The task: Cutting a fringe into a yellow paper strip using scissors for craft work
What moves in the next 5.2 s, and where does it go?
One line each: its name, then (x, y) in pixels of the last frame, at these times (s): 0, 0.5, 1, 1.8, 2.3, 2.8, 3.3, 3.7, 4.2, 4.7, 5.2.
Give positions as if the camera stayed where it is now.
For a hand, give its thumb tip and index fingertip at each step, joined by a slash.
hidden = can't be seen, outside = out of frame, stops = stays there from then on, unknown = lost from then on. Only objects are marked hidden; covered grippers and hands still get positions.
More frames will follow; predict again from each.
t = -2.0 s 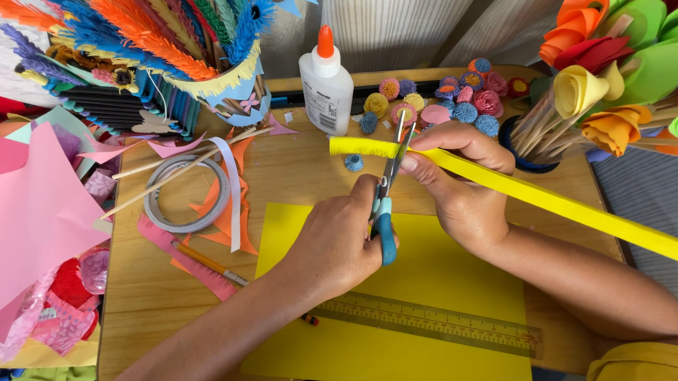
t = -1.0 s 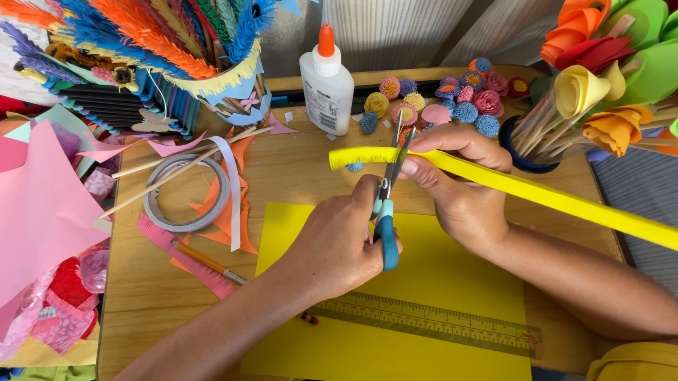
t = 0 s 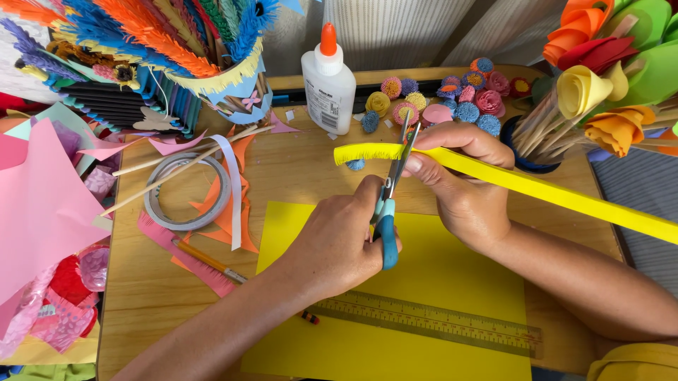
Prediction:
long yellow paper strip: (529, 187) (526, 187) (524, 191) (523, 189) (521, 189) (517, 191) (516, 191) (516, 190) (512, 188) stops

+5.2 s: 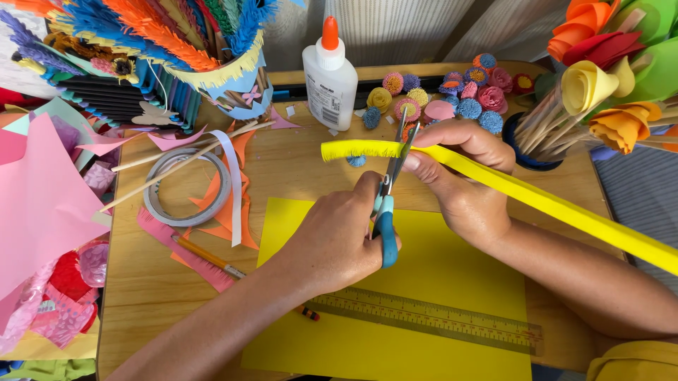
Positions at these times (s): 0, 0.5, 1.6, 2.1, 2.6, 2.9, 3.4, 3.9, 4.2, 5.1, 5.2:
left hand: (390, 237)/(378, 208) (390, 238)/(378, 208) (378, 229)/(372, 205) (388, 234)/(376, 203) (390, 239)/(379, 208) (379, 230)/(373, 204) (383, 231)/(376, 203) (385, 237)/(384, 190) (393, 241)/(385, 199) (381, 231)/(376, 203) (380, 235)/(378, 200)
right hand: (405, 156)/(417, 145) (406, 156)/(419, 145) (410, 153)/(423, 142) (407, 154)/(421, 144) (406, 155)/(420, 145) (411, 153)/(423, 145) (415, 158)/(430, 134) (419, 155)/(432, 140) (416, 158)/(430, 143) stops

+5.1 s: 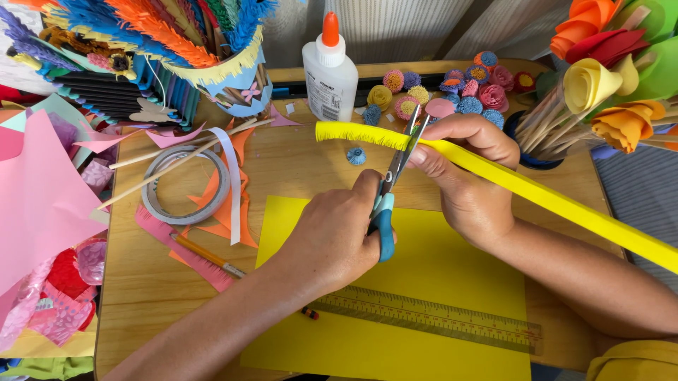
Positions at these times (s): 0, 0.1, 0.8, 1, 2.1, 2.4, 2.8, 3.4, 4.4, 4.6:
long yellow paper strip: (506, 179) (505, 179) (505, 179) (504, 181) (501, 180) (497, 181) (495, 180) stops

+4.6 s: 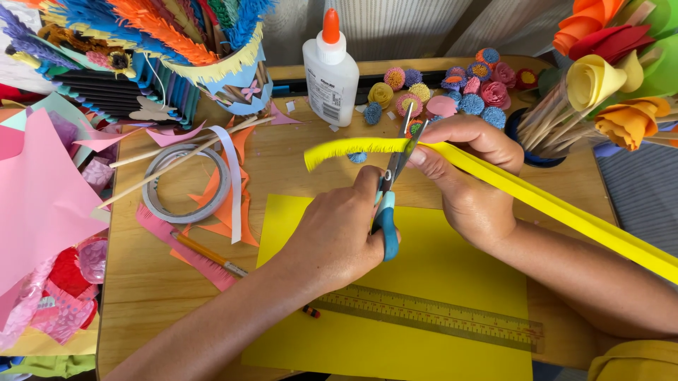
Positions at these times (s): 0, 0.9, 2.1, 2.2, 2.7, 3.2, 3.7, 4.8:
long yellow paper strip: (493, 179) (491, 175) (490, 173) (489, 173) (487, 170) (488, 169) (485, 169) (481, 171)

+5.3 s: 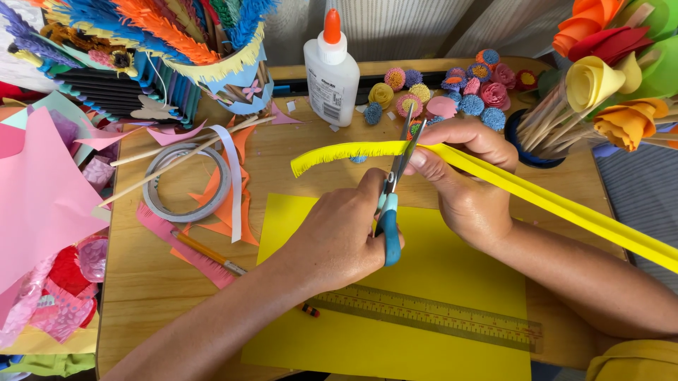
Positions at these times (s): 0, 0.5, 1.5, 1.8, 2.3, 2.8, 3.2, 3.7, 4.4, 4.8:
left hand: (394, 236)/(385, 203) (394, 234)/(383, 204) (382, 226)/(376, 202) (393, 233)/(381, 205) (390, 229)/(379, 203) (384, 226)/(377, 201) (389, 230)/(378, 205) (385, 227)/(377, 200) (392, 233)/(382, 202) (392, 234)/(382, 202)

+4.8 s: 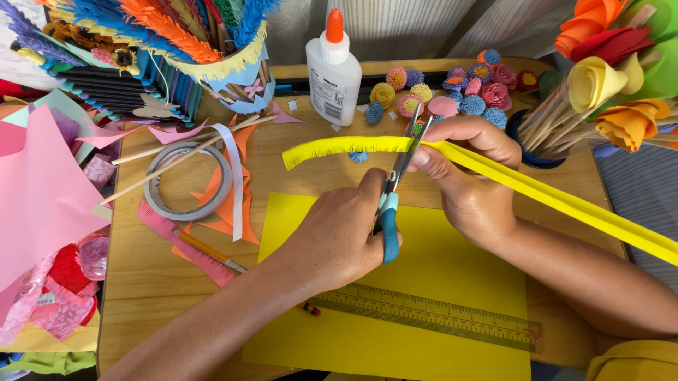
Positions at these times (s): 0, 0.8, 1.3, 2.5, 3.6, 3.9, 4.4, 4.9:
teal-handled scissors: (390, 186) (390, 187) (389, 187) (390, 189) (360, 209) (365, 227) (386, 230) (386, 230)
long yellow paper strip: (474, 163) (470, 165) (470, 162) (467, 164) (499, 135) (493, 142) (484, 155) (478, 178)
left hand: (392, 234)/(383, 203) (392, 235)/(385, 201) (394, 234)/(386, 202) (397, 238)/(386, 205) (330, 230)/(333, 210) (343, 248)/(340, 221) (358, 256)/(366, 257) (363, 178)/(367, 186)
right hand: (417, 153)/(426, 141) (415, 155)/(425, 144) (415, 152)/(426, 143) (415, 155)/(426, 144) (436, 115)/(441, 106) (427, 131)/(438, 118) (413, 149)/(415, 130) (390, 187)/(392, 172)

